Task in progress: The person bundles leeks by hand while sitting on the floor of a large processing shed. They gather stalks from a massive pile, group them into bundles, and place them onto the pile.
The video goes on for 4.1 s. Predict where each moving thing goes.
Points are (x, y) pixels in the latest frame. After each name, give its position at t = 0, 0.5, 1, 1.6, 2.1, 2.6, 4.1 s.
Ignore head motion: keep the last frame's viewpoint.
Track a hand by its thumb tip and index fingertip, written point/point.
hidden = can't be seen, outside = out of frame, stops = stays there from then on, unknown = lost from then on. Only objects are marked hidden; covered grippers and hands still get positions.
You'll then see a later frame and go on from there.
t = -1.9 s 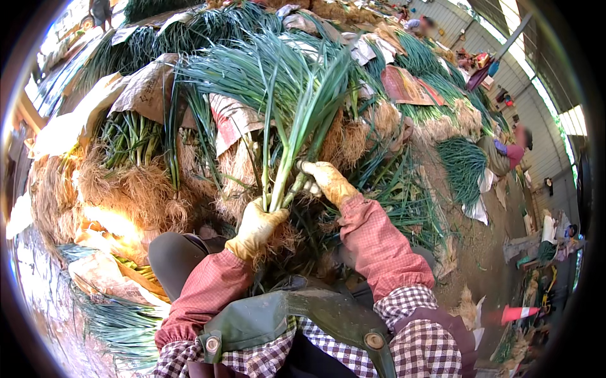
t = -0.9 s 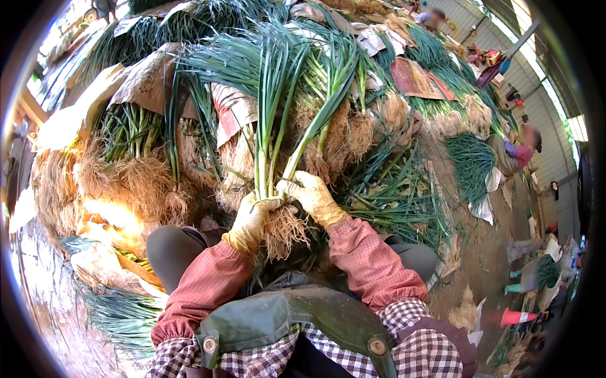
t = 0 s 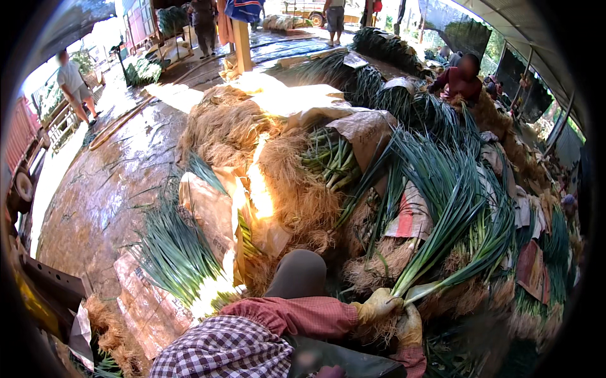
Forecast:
bunch of leeks: (440, 241) (424, 250) (424, 264) (438, 269) (417, 248) (419, 259) (419, 265)
left hand: (400, 303)/(398, 309) (393, 293)/(394, 298) (399, 302)/(394, 305) (398, 314)/(399, 315) (395, 296)/(397, 293) (398, 300)/(401, 299) (402, 309)/(407, 305)
right hand: (410, 301)/(403, 298) (361, 323)/(363, 313) (398, 308)/(391, 314) (418, 298)/(419, 292) (438, 283)/(437, 286) (383, 314)/(376, 311) (370, 338)/(374, 335)

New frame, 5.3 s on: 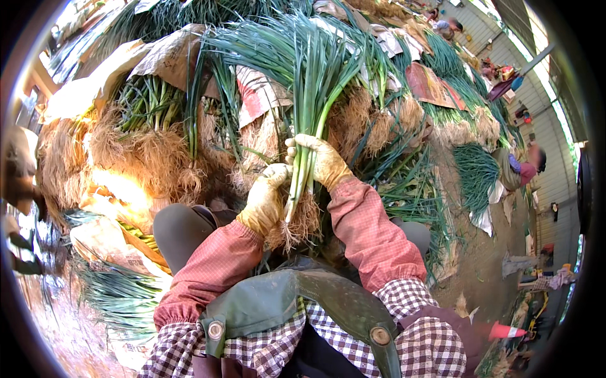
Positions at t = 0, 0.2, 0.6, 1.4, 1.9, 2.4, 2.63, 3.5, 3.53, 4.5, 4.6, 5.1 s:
bunch of leeks: (308, 128) (329, 126) (293, 124) (266, 119) (274, 138) (276, 137) (281, 136) (285, 140) (282, 141) (301, 146) (293, 137) (290, 119)
left hand: (284, 169)/(290, 169) (278, 190)/(283, 195) (290, 199)/(289, 182) (295, 177)/(294, 171) (293, 187)/(294, 182) (299, 191)/(301, 184) (303, 193)/(302, 181) (299, 193)/(304, 189) (298, 193)/(305, 190) (307, 195)/(307, 193) (291, 182)/(293, 180) (297, 194)/(299, 187)
right hand: (301, 138)/(292, 140) (317, 120)/(310, 120) (275, 140)/(273, 141) (384, 88)/(388, 86) (312, 161)/(308, 160) (310, 162)/(307, 167) (305, 164)/(303, 170) (333, 157)/(316, 161) (333, 155)/(314, 157) (307, 219)/(304, 219) (302, 227)/(300, 224) (302, 180)/(299, 186)

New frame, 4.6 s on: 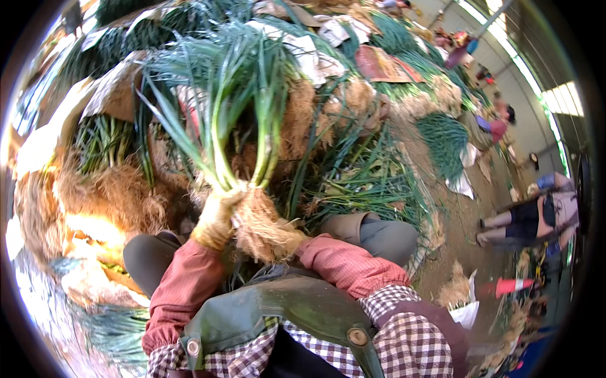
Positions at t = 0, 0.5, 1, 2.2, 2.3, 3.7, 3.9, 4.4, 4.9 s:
bunch of leeks: (235, 146) (228, 130) (240, 142) (242, 154) (242, 154) (228, 138) (220, 117) (218, 142) (220, 145)
left hand: (241, 191)/(243, 189) (249, 202)/(251, 194) (248, 198)/(255, 192) (252, 211)/(263, 204) (252, 211)/(263, 204) (249, 207)/(256, 202) (240, 186)/(246, 182) (241, 185)/(241, 180) (245, 192)/(247, 183)
right hand: (270, 232)/(268, 229) (252, 187)/(251, 193) (353, 154)/(346, 149) (283, 143)/(267, 150) (283, 143)/(268, 150) (254, 157)/(250, 157) (302, 86)/(306, 80) (252, 188)/(251, 186) (259, 164)/(254, 165)

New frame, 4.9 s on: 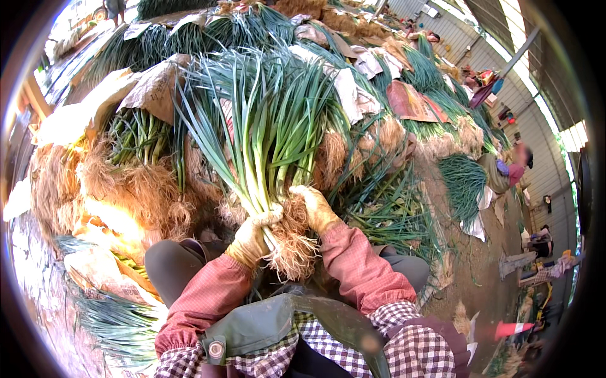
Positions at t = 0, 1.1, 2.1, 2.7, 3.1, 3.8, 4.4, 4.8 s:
bunch of leeks: (262, 165) (258, 166) (263, 168) (266, 170) (265, 166) (265, 152) (270, 135) (255, 161)
left hand: (282, 215)/(285, 206) (282, 218)/(281, 209) (286, 222)/(284, 215) (282, 221)/(283, 217) (282, 223)/(283, 216) (277, 217)/(283, 206) (265, 204)/(271, 190) (266, 220)/(276, 204)
right hand: (295, 189)/(290, 189) (303, 232)/(304, 229) (307, 171)/(293, 181) (306, 230)/(304, 228) (285, 197)/(284, 196) (325, 160)/(333, 153) (467, 192)/(463, 188) (321, 197)/(324, 196)

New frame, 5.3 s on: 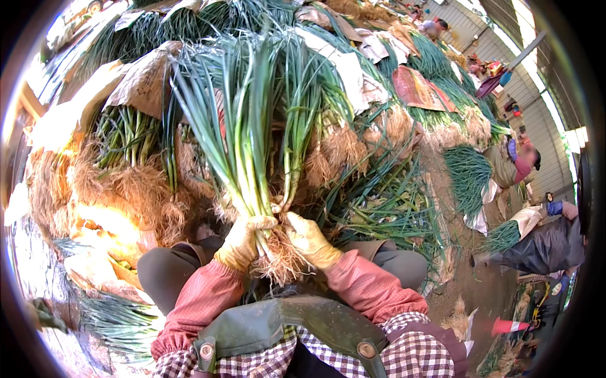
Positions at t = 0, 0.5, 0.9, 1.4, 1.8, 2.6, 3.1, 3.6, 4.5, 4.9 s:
bunch of leeks: (254, 165) (255, 171) (244, 169) (250, 164) (251, 159) (255, 168) (263, 186) (244, 186) (344, 240) (361, 308)
left hand: (270, 222)/(275, 208) (278, 231)/(280, 220) (268, 230)/(268, 218) (258, 227)/(265, 214) (260, 229)/(266, 215) (264, 221)/(282, 208) (262, 231)/(274, 216) (272, 233)/(274, 222) (333, 222)/(334, 227) (362, 314)/(357, 312)
right hand: (286, 228)/(283, 213) (283, 195)/(282, 196) (271, 190)/(278, 190) (363, 152)/(363, 150) (276, 170)/(275, 171) (286, 242)/(283, 240) (315, 181)/(309, 186) (300, 178)/(304, 183) (370, 209)/(373, 204) (345, 240)/(316, 241)

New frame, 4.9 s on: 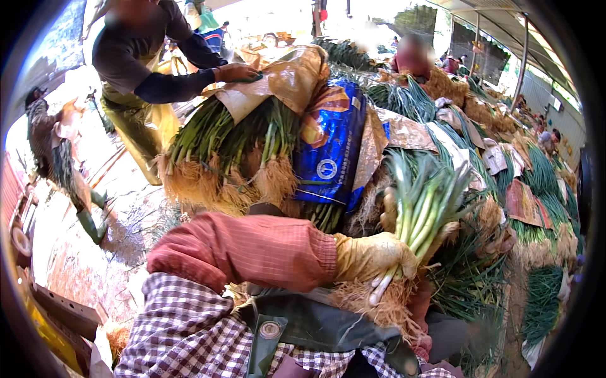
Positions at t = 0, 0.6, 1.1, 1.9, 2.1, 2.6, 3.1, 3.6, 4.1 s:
bunch of leeks: (412, 232) (438, 216) (395, 197) (223, 160) (163, 220) (192, 271) (187, 233) stops
leek bundle in blue sack: (329, 151) (329, 151) (329, 151) (329, 151) (329, 151) (329, 151) (327, 150) (337, 134) (344, 121)
left hand: (409, 275)/(406, 278) (433, 241)/(436, 241) (392, 237)/(391, 236) (160, 186)/(156, 174) (165, 284)/(158, 281) (218, 295)/(213, 297) (264, 197)/(283, 202) (293, 172)/(295, 166) (261, 190)/(250, 191)
right hand: (416, 271)/(395, 266) (441, 247)/(420, 236) (473, 186)/(454, 168) (371, 112)/(351, 109) (310, 102)/(289, 105) (371, 238)/(360, 248) (340, 239)/(327, 237) (354, 201)/(343, 198) (356, 168)/(347, 176)

